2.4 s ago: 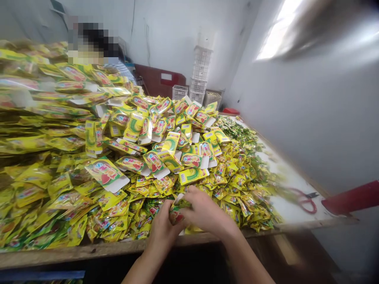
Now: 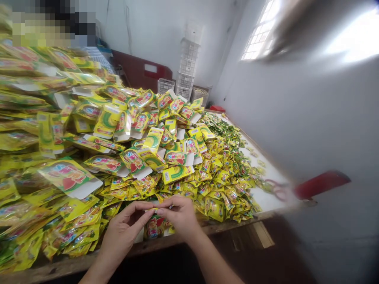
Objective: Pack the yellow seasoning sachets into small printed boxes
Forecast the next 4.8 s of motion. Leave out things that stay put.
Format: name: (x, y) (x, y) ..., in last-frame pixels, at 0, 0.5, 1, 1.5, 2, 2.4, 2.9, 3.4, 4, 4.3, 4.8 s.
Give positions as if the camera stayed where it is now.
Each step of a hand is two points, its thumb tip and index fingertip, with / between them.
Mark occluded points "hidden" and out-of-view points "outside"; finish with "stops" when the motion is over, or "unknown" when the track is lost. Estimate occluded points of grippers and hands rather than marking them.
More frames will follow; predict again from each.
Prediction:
small yellow printed box: (156, 222) (152, 229) (151, 231) hidden hidden hidden hidden hidden hidden hidden hidden
small yellow printed box: (135, 163) (135, 163) (135, 163) (135, 163) (135, 163) (135, 163) (135, 163) (135, 163) (136, 169) (155, 206) (157, 217)
bunch of yellow and green sachets: hidden hidden hidden hidden (182, 210) (173, 212) (171, 211) (168, 214) (182, 212) (174, 201) (161, 207)
left hand: (154, 213)/(153, 208) (148, 228)/(153, 224) (150, 236)/(158, 228) unknown
right hand: (156, 212)/(158, 206) (159, 225)/(156, 223) (165, 229)/(157, 230) (146, 210)/(141, 208) (178, 191)/(180, 191) (178, 199)/(180, 197) (173, 203)/(175, 202) (168, 209)/(169, 209) (184, 204)/(182, 206) (177, 192)/(174, 188) (165, 209)/(163, 209)

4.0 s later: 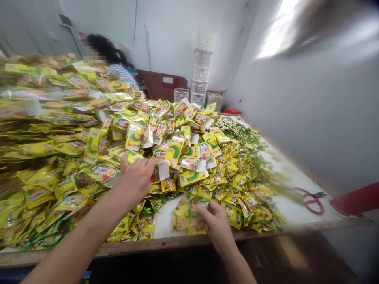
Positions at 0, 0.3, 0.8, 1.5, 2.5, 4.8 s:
small yellow printed box: (156, 170) (172, 205) (175, 215) (171, 221) (170, 222) hidden
bunch of yellow and green sachets: (197, 211) (189, 200) (178, 206) hidden hidden hidden
left hand: (151, 181)/(160, 171) (178, 209)/(174, 194) (182, 218)/(176, 204) (167, 213)/(173, 206) (165, 225)/(168, 218) unknown
right hand: (199, 204)/(197, 206) (192, 192)/(189, 188) (181, 207)/(180, 207) (176, 213)/(175, 213) (175, 221)/(168, 216) (175, 203)/(177, 193)

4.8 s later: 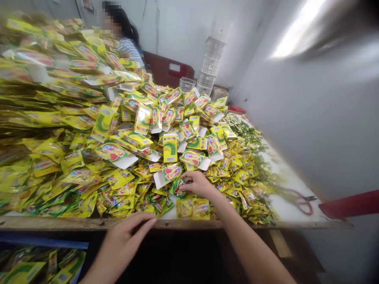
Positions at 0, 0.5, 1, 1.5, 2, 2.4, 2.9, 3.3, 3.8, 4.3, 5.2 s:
small yellow printed box: (169, 174) (169, 174) (169, 174) (169, 174) (173, 179) (181, 205) (185, 199) (182, 201) (185, 205) (187, 207) (183, 203)
bunch of yellow and green sachets: (179, 187) (193, 186) (196, 188) (181, 195) (202, 196) (185, 187) (186, 190) (182, 198) hidden hidden hidden
right hand: (179, 188)/(180, 180) (197, 185)/(198, 183) (204, 188)/(203, 191) (186, 199)/(189, 193) (207, 189)/(207, 193) (188, 189)/(188, 183) (189, 204)/(184, 200) (186, 199)/(186, 204) (195, 200)/(189, 200) (191, 200)/(186, 199) (189, 206)/(185, 198)

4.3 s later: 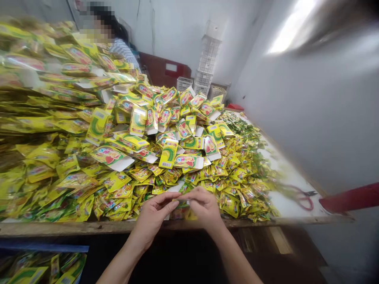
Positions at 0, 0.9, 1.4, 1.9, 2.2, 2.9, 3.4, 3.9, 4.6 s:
small yellow printed box: (188, 161) (188, 161) (188, 161) (188, 161) (188, 161) (190, 160) (191, 182) (180, 199) (173, 201)
bunch of yellow and green sachets: hidden hidden (185, 194) (179, 209) (178, 209) (198, 201) (209, 181) (186, 188) hidden
right hand: (188, 201)/(183, 200) (187, 207)/(182, 199) (192, 189)/(183, 186) (177, 214)/(177, 204) (178, 214)/(181, 203) (195, 204)/(197, 203) (208, 176)/(208, 179) (186, 191)/(190, 193) (179, 200)/(179, 207)

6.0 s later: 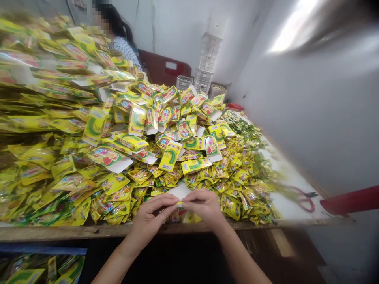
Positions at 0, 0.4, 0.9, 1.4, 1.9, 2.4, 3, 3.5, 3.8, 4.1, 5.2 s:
left hand: (174, 206)/(178, 204) (174, 206)/(180, 199) (175, 209)/(180, 198) (177, 211)/(180, 198) (175, 205)/(180, 199) (178, 199)/(181, 196) (177, 202)/(180, 196) (175, 210)/(180, 200) (173, 212)/(178, 196) (174, 213)/(176, 196) (169, 205)/(174, 195)

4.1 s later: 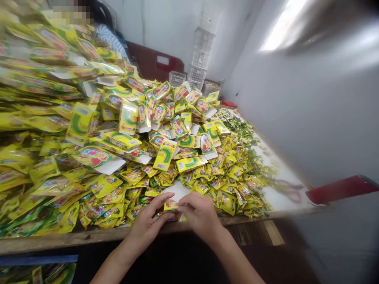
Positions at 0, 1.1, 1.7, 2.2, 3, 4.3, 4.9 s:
small yellow printed box: (165, 155) (165, 155) (165, 155) (165, 155) (165, 155) (166, 148) (173, 205)
bunch of yellow and green sachets: hidden hidden hidden hidden (192, 209) (187, 209) (183, 194)
left hand: (171, 213)/(173, 195) (166, 205)/(171, 194) (169, 213)/(172, 199) (171, 212)/(176, 204) (139, 224)/(139, 224) (171, 159)/(166, 143) (175, 203)/(175, 198)
right hand: (180, 207)/(178, 207) (178, 199)/(175, 203) (182, 210)/(177, 206) (185, 209)/(176, 206) (194, 202)/(189, 199) (186, 208)/(187, 208) (185, 193)/(181, 189)

